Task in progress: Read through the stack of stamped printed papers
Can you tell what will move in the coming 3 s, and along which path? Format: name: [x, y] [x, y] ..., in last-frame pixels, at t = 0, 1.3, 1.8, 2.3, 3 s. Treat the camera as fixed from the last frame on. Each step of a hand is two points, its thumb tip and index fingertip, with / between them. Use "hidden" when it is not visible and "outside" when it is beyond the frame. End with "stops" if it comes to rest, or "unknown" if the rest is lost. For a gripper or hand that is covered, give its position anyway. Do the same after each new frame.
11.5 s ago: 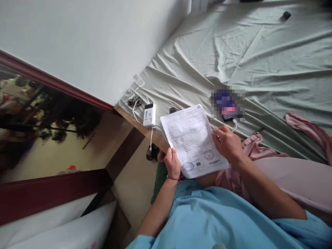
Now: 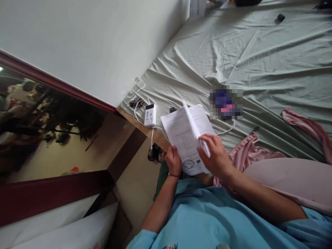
right hand: [200, 148]/[198, 139] [204, 144]/[206, 145] [204, 144]/[201, 145] [211, 138]/[211, 133] [215, 137]/[212, 137]

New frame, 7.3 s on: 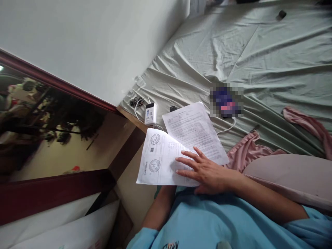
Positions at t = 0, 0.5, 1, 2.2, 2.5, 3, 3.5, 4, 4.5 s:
stack of stamped printed papers: [189, 142] [192, 136] [193, 136] [201, 144] [203, 145] [200, 146] [199, 147] [201, 149] [203, 151]
right hand: [194, 190]/[177, 172] [210, 137]/[209, 126] [214, 130]/[212, 132] [215, 127]/[211, 132] [214, 128]/[211, 132] [211, 130]/[208, 133] [210, 130]/[209, 136] [209, 130]/[211, 137] [209, 131]/[213, 138]

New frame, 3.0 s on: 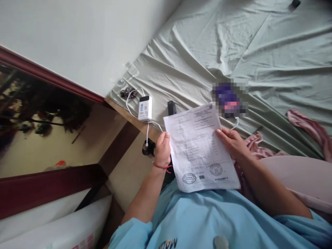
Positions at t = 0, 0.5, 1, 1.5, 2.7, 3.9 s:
left hand: [168, 132]/[171, 137] [167, 132]/[170, 138] [166, 125]/[167, 131] [171, 128]/[170, 129] [169, 123]/[169, 121] [165, 126]/[163, 116]
right hand: [215, 131]/[210, 133] [213, 132]/[211, 137] [212, 131]/[212, 138] [212, 132]/[214, 139] [211, 129]/[209, 132] [217, 133]/[214, 135]

